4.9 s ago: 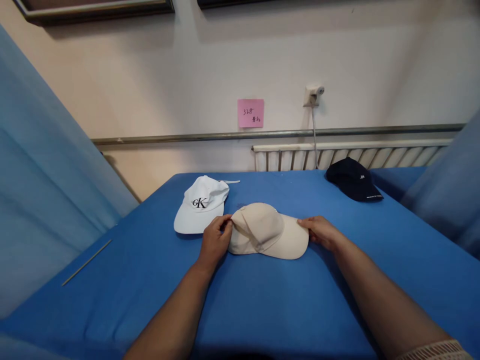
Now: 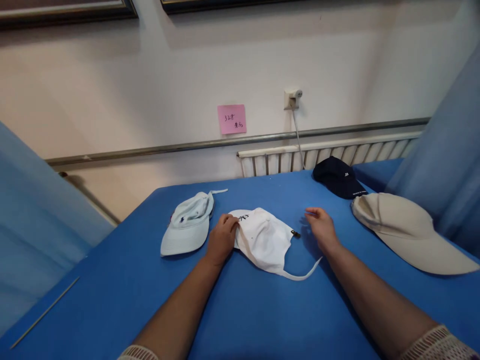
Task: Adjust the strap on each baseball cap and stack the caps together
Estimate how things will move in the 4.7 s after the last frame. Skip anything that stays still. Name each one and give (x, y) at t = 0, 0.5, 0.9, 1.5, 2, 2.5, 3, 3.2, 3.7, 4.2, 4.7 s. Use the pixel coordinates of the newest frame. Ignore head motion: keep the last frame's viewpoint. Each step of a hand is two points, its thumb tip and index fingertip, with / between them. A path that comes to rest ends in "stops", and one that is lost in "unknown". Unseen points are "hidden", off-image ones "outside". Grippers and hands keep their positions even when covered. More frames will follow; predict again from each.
white CK logo baseball cap: (261, 238) (264, 234) (262, 229) (258, 219) (255, 220) (253, 221) (253, 221) (251, 220) stops
left hand: (236, 224)/(240, 222) (241, 213)/(242, 211) (254, 234)/(250, 241) (251, 243)/(253, 240) (267, 255)/(270, 254) (258, 241)/(259, 245) (259, 241)/(260, 242) (260, 242)/(263, 245) (264, 247)/(265, 247) (263, 246)/(263, 249) (265, 247)/(265, 244)
right hand: (307, 216)/(306, 211) (291, 234)/(289, 229) (295, 231)/(294, 234) (286, 255)/(283, 245) (282, 239)/(285, 241) (275, 250)/(278, 247) (276, 247)/(278, 252) (275, 238)/(279, 242) (273, 238)/(276, 241) (272, 239)/(274, 242) (270, 244)/(270, 245)

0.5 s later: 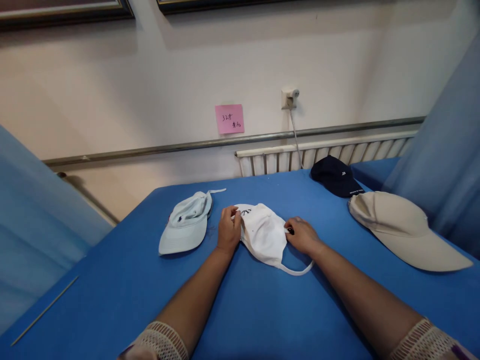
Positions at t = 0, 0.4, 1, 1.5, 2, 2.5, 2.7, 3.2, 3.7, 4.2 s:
white CK logo baseball cap: (260, 233) (259, 228) (254, 218) (251, 220) (249, 220) (250, 220) (248, 219) stops
left hand: (238, 212)/(239, 211) (250, 233)/(246, 241) (247, 242)/(249, 239) (263, 254)/(266, 253) (254, 240)/(256, 244) (255, 240)/(256, 241) (256, 241)/(259, 244) (260, 246)/(261, 246) (259, 245)/(260, 248) (261, 246)/(262, 243)
right hand: (287, 233)/(285, 228) (292, 230)/(291, 233) (282, 254)/(279, 244) (278, 237)/(281, 240) (271, 249)/(275, 246) (272, 246)/(274, 251) (271, 237)/(275, 241) (268, 237)/(272, 240) (267, 238)/(270, 241) (265, 243)/(266, 244)

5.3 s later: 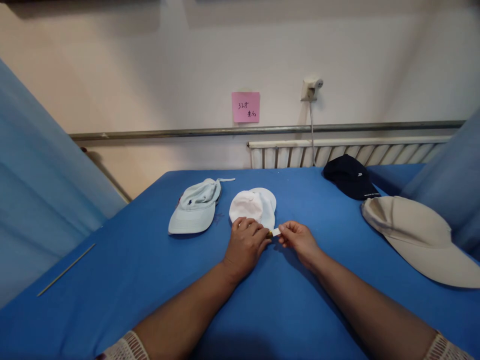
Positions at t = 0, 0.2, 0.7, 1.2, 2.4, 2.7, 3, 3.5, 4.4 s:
right hand: (277, 225)/(280, 233) (277, 225)/(279, 233) (273, 234)/(274, 236) (272, 235)/(274, 236) (276, 230)/(281, 236) (274, 232)/(278, 233) stops

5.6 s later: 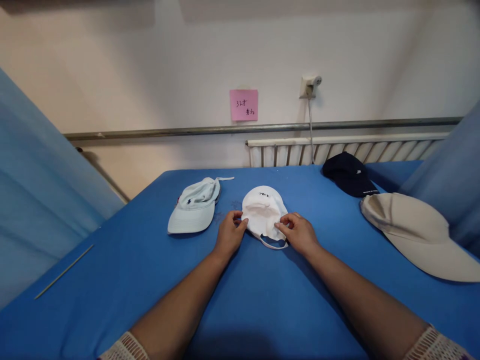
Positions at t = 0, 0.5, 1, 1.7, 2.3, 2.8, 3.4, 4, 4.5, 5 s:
white CK logo baseball cap: (264, 212) (271, 226) (269, 225) (268, 226) (265, 229) (269, 225) (266, 229) (265, 227) (263, 228) (260, 227)
left hand: (247, 219)/(244, 215) (248, 218)/(248, 219) (253, 229)/(248, 226) (249, 227)/(251, 227) (249, 223)/(245, 226) (257, 231)/(254, 226) (251, 225)/(247, 228) (256, 229)/(255, 226) (251, 222)/(247, 222) (247, 222)/(244, 224)
right hand: (278, 222)/(281, 224) (287, 227)/(292, 234) (280, 233)/(285, 239) (279, 233)/(284, 239) (280, 231)/(285, 237) (279, 232)/(283, 238) (279, 230)/(283, 236) (277, 233)/(280, 239) (279, 231)/(282, 236) (283, 234)/(284, 239)

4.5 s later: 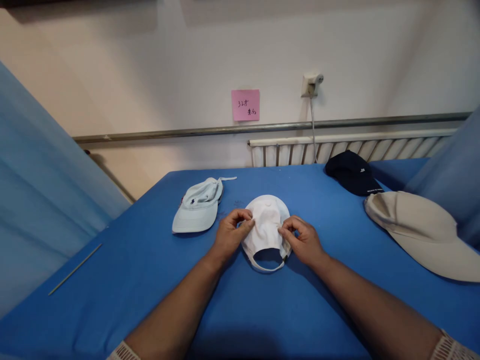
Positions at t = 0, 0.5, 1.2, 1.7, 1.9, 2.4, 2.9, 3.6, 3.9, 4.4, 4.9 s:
white CK logo baseball cap: (265, 227) (264, 226) (265, 222) (265, 222) (264, 222) (264, 222) (261, 231) (265, 247) stops
left hand: (254, 221)/(250, 221) (250, 221)/(247, 223) (247, 219)/(246, 220) (247, 219)/(246, 220) (248, 219)/(247, 220) (245, 218)/(244, 219) (238, 214)/(237, 215) (238, 219)/(239, 218) (238, 218)/(239, 218) (238, 218)/(238, 218) (236, 215)/(237, 213)
right hand: (281, 230)/(284, 235) (286, 233)/(287, 238) (281, 217)/(279, 217) (279, 220)/(281, 219) (280, 221)/(280, 224) (278, 214)/(276, 215) (281, 227)/(284, 225) (278, 229)/(279, 236) (275, 232)/(278, 233) (277, 230)/(282, 235) (280, 227)/(285, 231)

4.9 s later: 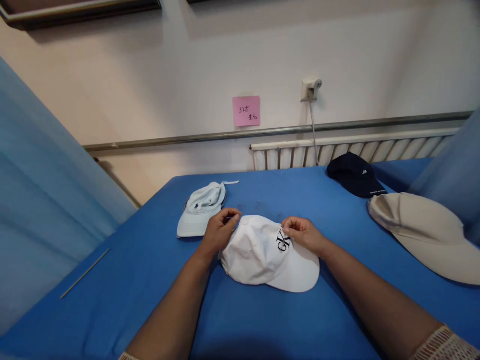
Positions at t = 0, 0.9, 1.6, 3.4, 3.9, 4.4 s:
white CK logo baseball cap: (266, 252) (267, 253) (266, 237) (314, 172) (314, 176) (314, 176)
left hand: (239, 218)/(240, 217) (245, 228)/(252, 222) (249, 204)/(253, 199) (260, 224)/(263, 222) (260, 228)/(264, 224) (202, 208)/(196, 205)
right hand: (282, 230)/(288, 234) (281, 231)/(285, 233) (303, 232)/(304, 239) (330, 182)/(330, 183) unknown

